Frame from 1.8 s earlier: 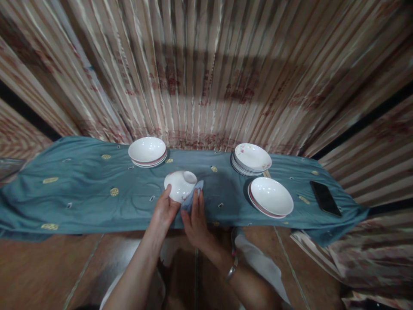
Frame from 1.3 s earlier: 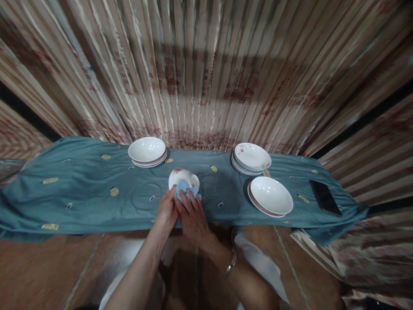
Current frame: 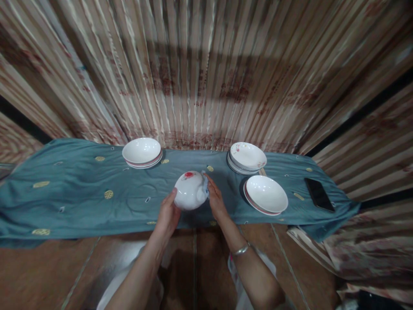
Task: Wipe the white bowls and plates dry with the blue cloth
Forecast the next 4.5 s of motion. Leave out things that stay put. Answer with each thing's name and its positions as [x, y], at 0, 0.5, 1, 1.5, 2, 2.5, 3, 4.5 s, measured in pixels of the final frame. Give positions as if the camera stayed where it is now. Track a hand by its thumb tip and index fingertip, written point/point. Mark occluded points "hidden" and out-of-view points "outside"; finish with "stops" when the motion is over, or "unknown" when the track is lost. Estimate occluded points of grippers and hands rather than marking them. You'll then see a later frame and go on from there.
white bowl with red flower pattern: [190, 190] [180, 186] [177, 183] [185, 184] [184, 186] [179, 186] [183, 188] [203, 199]
light blue cloth: [205, 183] [197, 188] [182, 190] [191, 184] [198, 186] [190, 190] [196, 189] [208, 181]
left hand: [178, 187]/[182, 185] [166, 185]/[172, 177] [166, 183]/[175, 181] [178, 186]/[181, 184] [176, 184]/[180, 183] [169, 185]/[175, 178] [174, 184]/[179, 179] [195, 196]/[198, 197]
right hand: [208, 182]/[204, 174] [194, 196]/[200, 181] [174, 218]/[178, 196] [190, 199]/[190, 181] [199, 194]/[201, 179] [193, 202]/[189, 187] [197, 195]/[197, 182] [214, 179]/[208, 172]

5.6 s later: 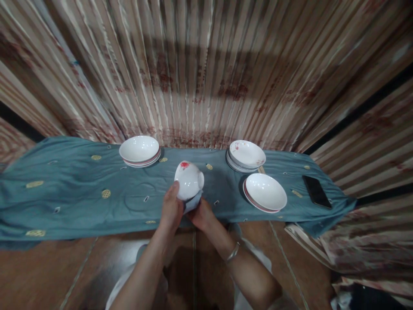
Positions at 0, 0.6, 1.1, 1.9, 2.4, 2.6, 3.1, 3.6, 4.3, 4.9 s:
white bowl with red flower pattern: [188, 180] [193, 182] [193, 184] [194, 188] [198, 193] [199, 195] [201, 196] stops
light blue cloth: [192, 202] [189, 208] [200, 201] [218, 188] [216, 188] [216, 189] [214, 184] [204, 180] [186, 199] [211, 216]
left hand: [179, 180]/[184, 178] [189, 186]/[186, 197] [191, 192]/[192, 199] [200, 200]/[200, 203] [208, 210]/[209, 206] [207, 212]/[202, 192] [194, 203]/[192, 194] [195, 204]/[190, 192] [194, 209]/[191, 201] [195, 204]/[191, 193]
right hand: [194, 192]/[188, 191] [191, 196]/[187, 201] [199, 190]/[195, 196] [224, 180]/[223, 188] [216, 185]/[215, 189] [218, 189]/[216, 191] [218, 187]/[216, 185] [207, 179]/[205, 174] [192, 202]/[180, 197] [214, 216]/[207, 218]

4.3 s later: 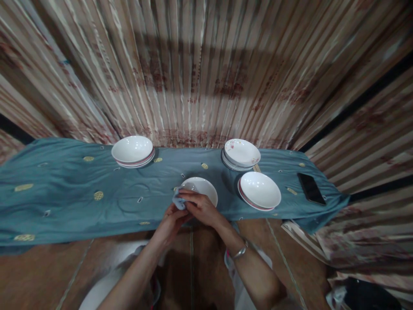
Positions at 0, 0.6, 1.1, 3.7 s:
white bowl with red flower pattern: [199, 193] [198, 196] [210, 191] [258, 184]
light blue cloth: [179, 200] [205, 216] [251, 211] [274, 209]
left hand: [188, 209]/[185, 201] [189, 205]/[186, 194] [200, 202]/[196, 190] unknown
right hand: [186, 202]/[173, 198] [207, 215]/[201, 218] [251, 198]/[243, 190] [279, 190]/[269, 195]

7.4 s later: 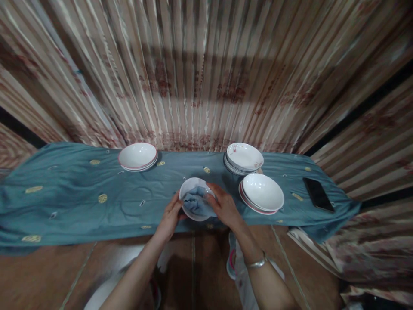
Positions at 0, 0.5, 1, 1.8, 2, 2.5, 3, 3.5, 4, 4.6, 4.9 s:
light blue cloth: [196, 201] [193, 197] [198, 182] [210, 188] [211, 192] [206, 208] [202, 218] [190, 200] [191, 190] [204, 186] [201, 195]
right hand: [206, 196]/[202, 185] [196, 210]/[184, 206] [195, 199]/[188, 188] [210, 203]/[203, 200] [211, 205]/[204, 204] [207, 208]/[200, 211] [203, 212]/[195, 217] [193, 204]/[184, 201] [191, 200]/[186, 188] [201, 203]/[196, 201] [200, 206]/[194, 209]

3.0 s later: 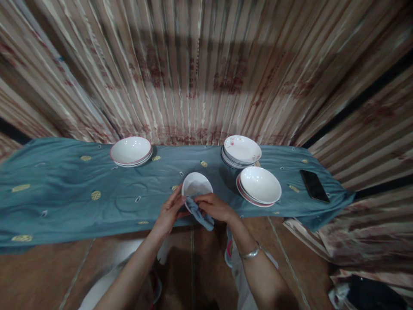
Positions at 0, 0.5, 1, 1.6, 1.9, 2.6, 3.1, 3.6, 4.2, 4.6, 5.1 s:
light blue cloth: [199, 213] [186, 195] [188, 184] [201, 180] [198, 189] [182, 196] [180, 186] [195, 176] [202, 178] [203, 182] [203, 186]
left hand: [186, 196]/[183, 184] [184, 195]/[181, 184] [181, 196]/[181, 186] [179, 196]/[180, 187] [178, 196]/[180, 188] [178, 196]/[173, 184] [179, 197]/[176, 184] stops
right hand: [200, 206]/[191, 211] [189, 199]/[180, 196] [188, 195]/[182, 182] [198, 197]/[193, 195] [196, 201]/[191, 203] [187, 202]/[178, 205] [183, 194]/[176, 184] [192, 188]/[187, 176] [201, 190]/[197, 183] [203, 191]/[200, 191] [204, 193]/[201, 195]

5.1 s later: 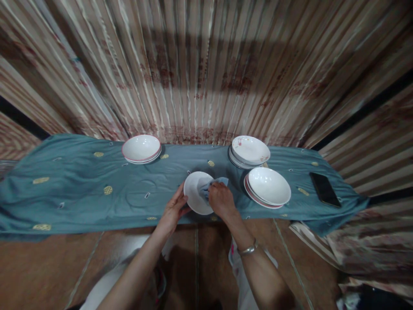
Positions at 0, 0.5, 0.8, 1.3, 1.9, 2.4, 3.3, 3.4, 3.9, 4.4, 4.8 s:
light blue cloth: [210, 185] [205, 200] [202, 210] [194, 206] [189, 188] [197, 178] [207, 181] [206, 184] [193, 196] [192, 208] [210, 196]
right hand: [211, 191]/[209, 194] [207, 195]/[205, 203] [202, 199]/[200, 208] [197, 198]/[187, 200] [194, 192]/[185, 182] [197, 192]/[192, 176] [205, 195]/[201, 193] [205, 195]/[201, 195] [197, 199]/[193, 204] [196, 213]/[190, 208] [214, 200]/[207, 198]

